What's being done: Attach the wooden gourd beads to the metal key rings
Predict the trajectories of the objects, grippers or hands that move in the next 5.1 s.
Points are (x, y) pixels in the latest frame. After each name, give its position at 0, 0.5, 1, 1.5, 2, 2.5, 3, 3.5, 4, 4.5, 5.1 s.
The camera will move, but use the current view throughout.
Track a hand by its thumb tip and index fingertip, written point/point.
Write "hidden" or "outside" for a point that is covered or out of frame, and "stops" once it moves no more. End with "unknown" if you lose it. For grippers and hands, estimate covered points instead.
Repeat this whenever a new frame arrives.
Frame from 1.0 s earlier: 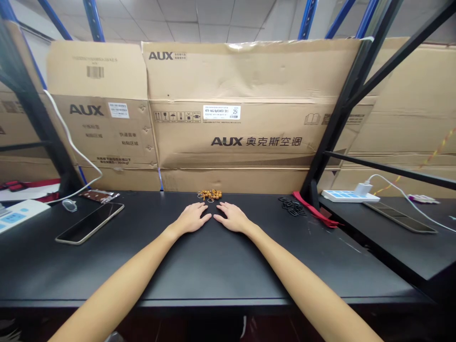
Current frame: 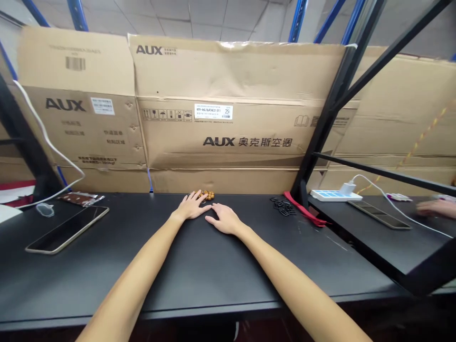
wooden gourd bead charm: hidden (211, 211) (205, 213) (206, 212) (206, 212) (207, 213) (212, 212) (209, 213) (213, 216) (212, 216) (223, 209)
metal key ring: hidden hidden hidden hidden hidden hidden hidden hidden hidden (205, 212) (181, 204)
left hand: (211, 206)/(207, 193) (207, 220)/(210, 209) (209, 221)/(205, 216) (208, 217)/(205, 219) (208, 219)/(204, 220) (206, 218)/(204, 221) (206, 214)/(205, 217) (207, 216)/(205, 223) (207, 213)/(205, 220) (206, 216)/(205, 223) (185, 205)/(183, 209)
right hand: (207, 217)/(210, 207) (212, 215)/(210, 206) (211, 210)/(214, 214) (210, 208)/(214, 216) (212, 210)/(214, 216) (213, 209)/(214, 216) (215, 206)/(218, 213) (211, 209)/(212, 218) (216, 209)/(219, 218) (213, 210)/(216, 220) (225, 206)/(227, 211)

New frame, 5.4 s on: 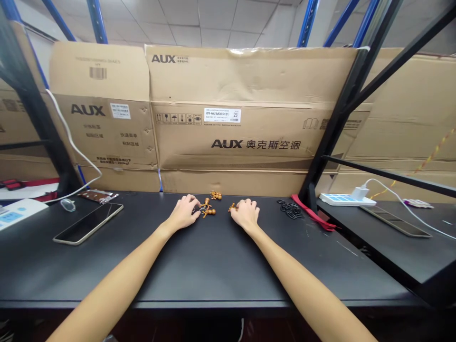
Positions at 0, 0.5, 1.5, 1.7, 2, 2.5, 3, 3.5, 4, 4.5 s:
wooden gourd bead charm: (209, 212) (214, 218) stops
metal key ring: (200, 209) (211, 219) (211, 216) (211, 215) (212, 215) (212, 215) (213, 215) hidden hidden hidden
left hand: (199, 212)/(200, 209) (209, 220)/(210, 221) (212, 218)/(211, 220) stops
right hand: (233, 207)/(235, 208) (216, 216)/(216, 216) (217, 212)/(218, 218) (216, 214)/(216, 218) stops

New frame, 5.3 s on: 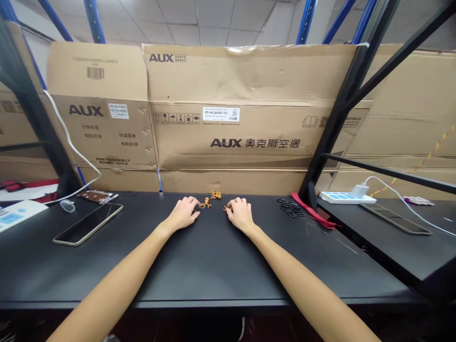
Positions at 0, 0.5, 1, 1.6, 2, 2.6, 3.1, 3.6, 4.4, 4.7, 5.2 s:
wooden gourd bead charm: (207, 202) (211, 214) (215, 216) (213, 214) (213, 216) hidden hidden hidden hidden (217, 212) (222, 210)
metal key ring: (202, 206) hidden hidden (211, 215) hidden hidden hidden (212, 214) (210, 213) (210, 213) (198, 210)
left hand: (198, 212)/(200, 209) (210, 221)/(209, 222) (210, 220)/(208, 220) (210, 218)/(207, 219) (210, 217)/(209, 220) (212, 217)/(210, 221) (213, 218)/(211, 221) (213, 219)/(209, 223) (213, 217)/(211, 221) (209, 214)/(207, 217) (199, 212)/(195, 215)
right hand: (228, 208)/(229, 209) (217, 217)/(211, 211) (216, 218)/(215, 217) (217, 212)/(217, 217) (215, 216)/(215, 218) (215, 213)/(215, 217) (215, 214)/(216, 218) (214, 214)/(216, 218) (216, 213)/(216, 215) (219, 209)/(220, 213) (226, 210)/(224, 209)

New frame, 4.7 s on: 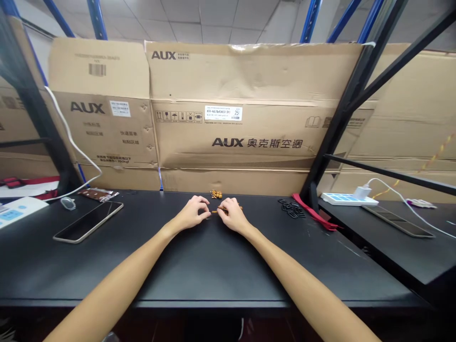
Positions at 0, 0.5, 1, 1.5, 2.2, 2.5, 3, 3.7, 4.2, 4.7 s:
wooden gourd bead charm: (218, 211) (222, 210) (224, 208) (231, 205) hidden hidden hidden hidden hidden hidden
wooden gourd bead charm: hidden hidden hidden hidden (215, 221) (215, 220) (209, 215) (211, 210) stops
wooden gourd charm with key ring: (217, 195) (217, 195) (217, 195) (217, 193) (211, 220) hidden hidden hidden hidden hidden
metal key ring: (210, 212) (198, 209) (197, 209) (196, 209) hidden hidden hidden hidden hidden hidden
left hand: (210, 213)/(207, 216) (199, 212)/(196, 214) (214, 207)/(215, 203) (226, 201)/(224, 202) (214, 224)/(216, 221) (211, 220)/(214, 220) (211, 216)/(211, 218) (209, 210)/(213, 212) (211, 211)/(210, 218) (211, 211)/(211, 218)
right hand: (219, 209)/(220, 213) (226, 209)/(225, 208) (229, 207)/(226, 207) (233, 207)/(232, 207) (225, 215)/(221, 214) (220, 216)/(219, 218) (216, 214)/(216, 218) (218, 209)/(220, 216) (215, 215)/(220, 220) (212, 217)/(218, 221)

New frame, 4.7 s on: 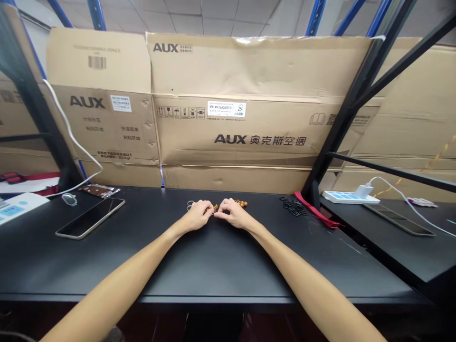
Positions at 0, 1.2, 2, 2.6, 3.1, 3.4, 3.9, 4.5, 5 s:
right hand: (214, 214)/(220, 218) (216, 214)/(215, 214) (214, 213)/(215, 216) (213, 214)/(215, 217) (213, 218)/(210, 215) (212, 217)/(211, 216) (212, 216)/(212, 216) (217, 211)/(217, 213) (215, 208)/(213, 209)

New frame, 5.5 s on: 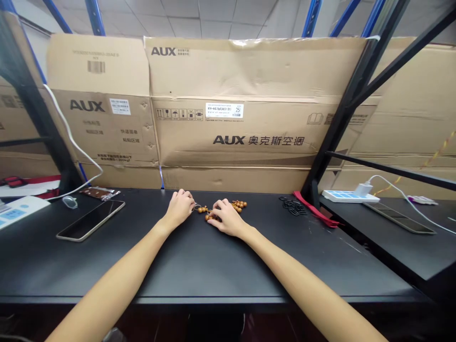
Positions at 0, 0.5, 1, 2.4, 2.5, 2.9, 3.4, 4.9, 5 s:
wooden gourd bead charm: (209, 218) (226, 207) hidden hidden hidden hidden hidden hidden hidden
wooden gourd charm with key ring: (202, 210) (202, 210) (212, 214) (213, 208) (210, 208) (213, 211) (212, 213) stops
left hand: (195, 203)/(195, 208) (194, 208)/(199, 207) (209, 214)/(209, 215) (211, 205)/(211, 210) (214, 211)/(212, 211) (211, 208)/(212, 213) (213, 207)/(212, 214) (209, 205)/(209, 212) (209, 205)/(208, 212)
right hand: (209, 221)/(211, 219) (225, 205)/(225, 205) (213, 217)/(214, 213) (218, 204)/(219, 212) (218, 204)/(220, 213) (218, 206)/(219, 215) (214, 205)/(220, 213) (212, 213)/(214, 217) (211, 214)/(213, 217)

